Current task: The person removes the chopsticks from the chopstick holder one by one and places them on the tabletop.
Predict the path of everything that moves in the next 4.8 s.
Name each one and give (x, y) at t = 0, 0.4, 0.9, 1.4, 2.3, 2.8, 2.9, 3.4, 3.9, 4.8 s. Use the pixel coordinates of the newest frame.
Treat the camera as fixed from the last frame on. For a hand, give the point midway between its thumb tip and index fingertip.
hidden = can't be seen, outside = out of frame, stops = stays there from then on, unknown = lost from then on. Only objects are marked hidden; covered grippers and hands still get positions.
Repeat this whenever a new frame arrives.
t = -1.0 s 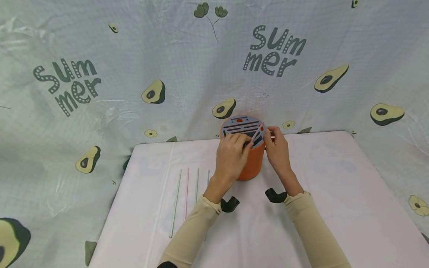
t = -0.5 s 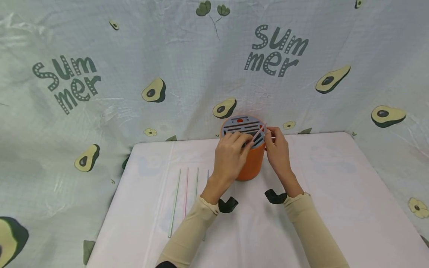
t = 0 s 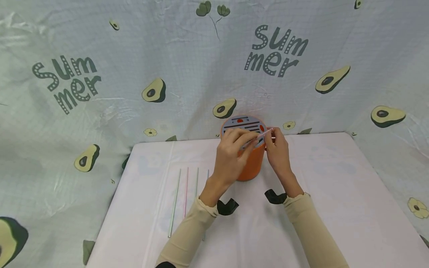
pink straw-like chopstick: (259, 138) (259, 146) (243, 155) (224, 169) (217, 201) (214, 205) (215, 205) (215, 207) (214, 211) (211, 224)
left hand: (255, 139) (256, 144) (241, 156) (223, 163) (216, 186) (212, 190) (212, 191) (212, 191) (215, 173) (240, 150)

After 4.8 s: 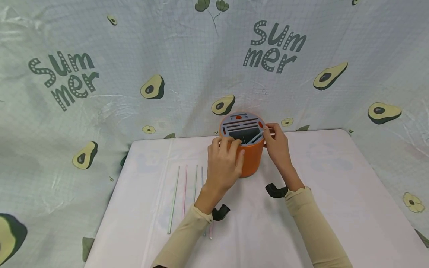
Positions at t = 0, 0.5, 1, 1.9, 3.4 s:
light blue straw-like chopstick: (255, 138) (255, 138) (255, 135) (240, 132) (167, 172)
left hand: (239, 146) (249, 143) (249, 138) (236, 128) (163, 148)

